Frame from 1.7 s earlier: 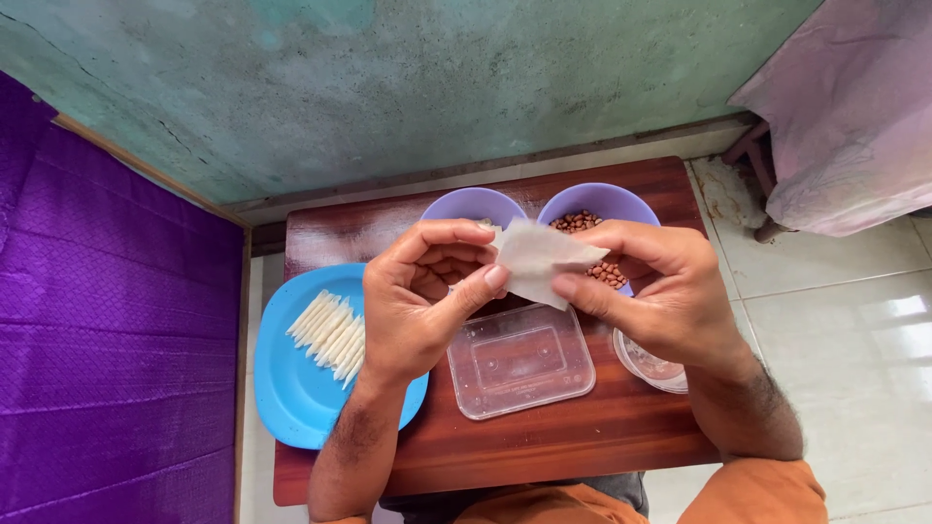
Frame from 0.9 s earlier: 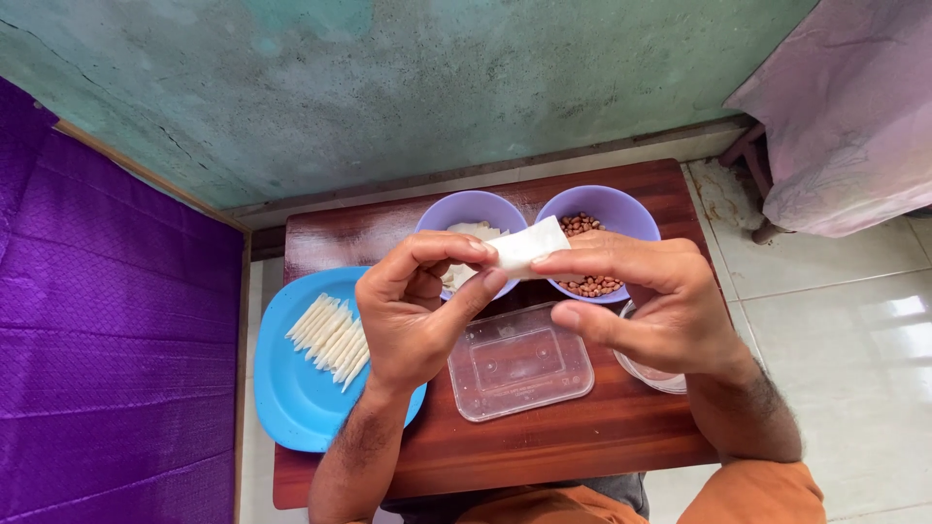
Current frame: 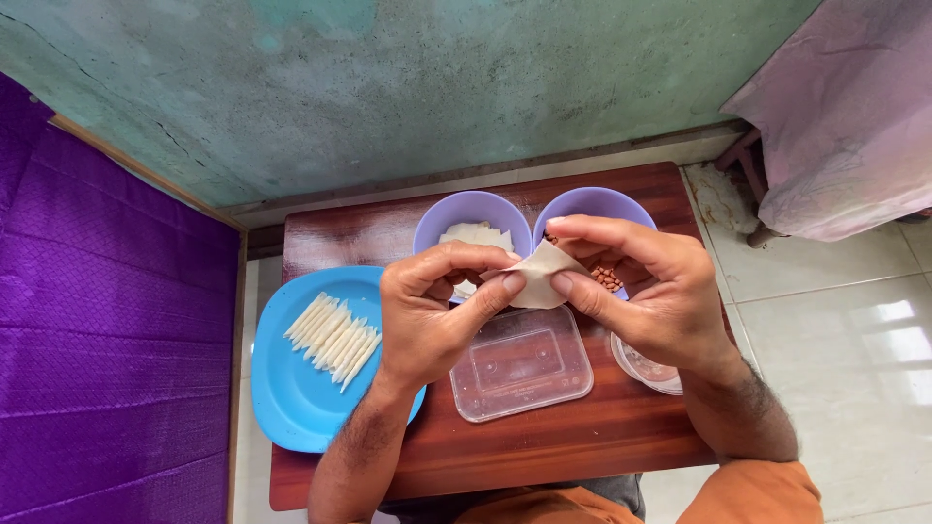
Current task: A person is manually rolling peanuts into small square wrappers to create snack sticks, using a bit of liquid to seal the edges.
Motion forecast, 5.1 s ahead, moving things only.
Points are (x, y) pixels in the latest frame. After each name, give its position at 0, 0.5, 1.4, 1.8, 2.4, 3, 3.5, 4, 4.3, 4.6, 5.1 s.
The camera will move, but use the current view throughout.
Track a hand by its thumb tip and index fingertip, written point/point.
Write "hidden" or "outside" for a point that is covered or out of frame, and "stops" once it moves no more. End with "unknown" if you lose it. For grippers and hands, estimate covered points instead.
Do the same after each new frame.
small white square wrapper: (542, 275) (546, 237) (534, 351) (521, 376) (521, 364) stops
left hand: (519, 278)/(511, 265) (516, 267)/(526, 262) (531, 377)/(528, 332) (518, 392)/(524, 361) (527, 386)/(522, 364) (549, 400)/(534, 364) (575, 400)/(565, 374) (579, 287)/(577, 233) (582, 279)/(575, 235) (568, 247)/(566, 237) (574, 234)/(575, 222)
right hand: (560, 284)/(558, 226) (563, 267)/(550, 256) (555, 357)/(532, 329) (540, 379)/(525, 350) (562, 374)/(544, 362) (627, 294)/(614, 278) (573, 266)/(559, 229) (605, 234)/(592, 222) (611, 272)/(599, 246) (597, 258)/(589, 239) (611, 218)/(598, 220)

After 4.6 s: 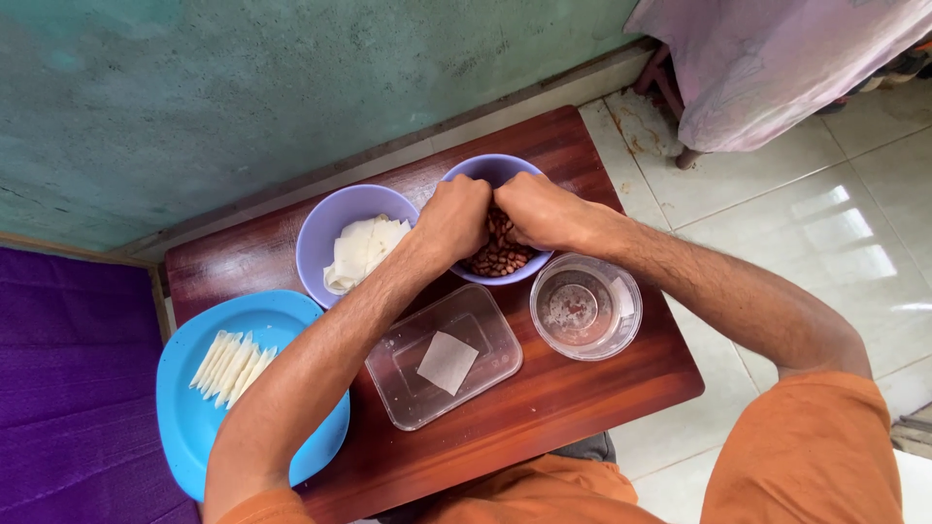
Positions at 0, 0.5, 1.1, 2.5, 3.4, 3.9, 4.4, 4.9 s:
reddish-brown peanut: hidden hidden hidden hidden (479, 192) (439, 257) (409, 386) hidden
left hand: (478, 224)/(475, 212) (471, 214)/(471, 200) (467, 217)/(469, 211) (464, 218)/(479, 204) (475, 197)/(469, 194) (441, 261)/(443, 256) (414, 389)/(417, 388) (418, 411)/(420, 402)
right hand: (510, 229)/(500, 210) (501, 191)/(489, 196) (496, 182)/(489, 191) (498, 195)/(482, 191) (483, 202)/(480, 182) (444, 270)/(430, 260) (420, 399)/(406, 399) (446, 386)/(438, 379)

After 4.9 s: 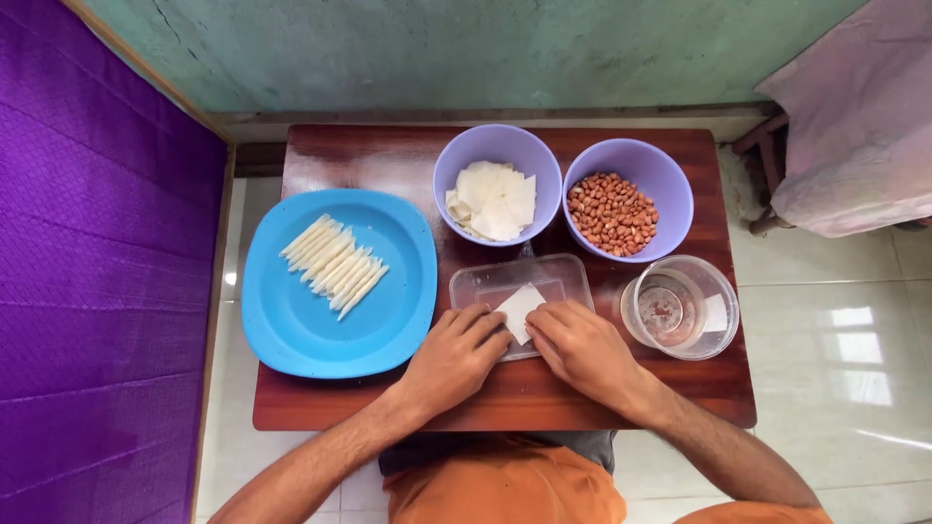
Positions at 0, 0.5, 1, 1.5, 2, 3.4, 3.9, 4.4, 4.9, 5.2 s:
small white square wrapper: (521, 311) (521, 279) (528, 286) (527, 279) stops
left hand: (503, 343)/(507, 335) (512, 324)/(513, 298) (522, 319)/(525, 306) (519, 303)/(519, 299) (526, 306)/(526, 302) (521, 304)/(522, 301) (509, 300)/(522, 296) (520, 302)/(522, 300) stops
right hand: (534, 330)/(529, 321) (545, 307)/(543, 298) (550, 307)/(548, 302) (544, 299)/(542, 296) (539, 306)/(536, 302) (535, 306)/(538, 305) (529, 307)/(534, 303) (531, 305)/(535, 304) stops

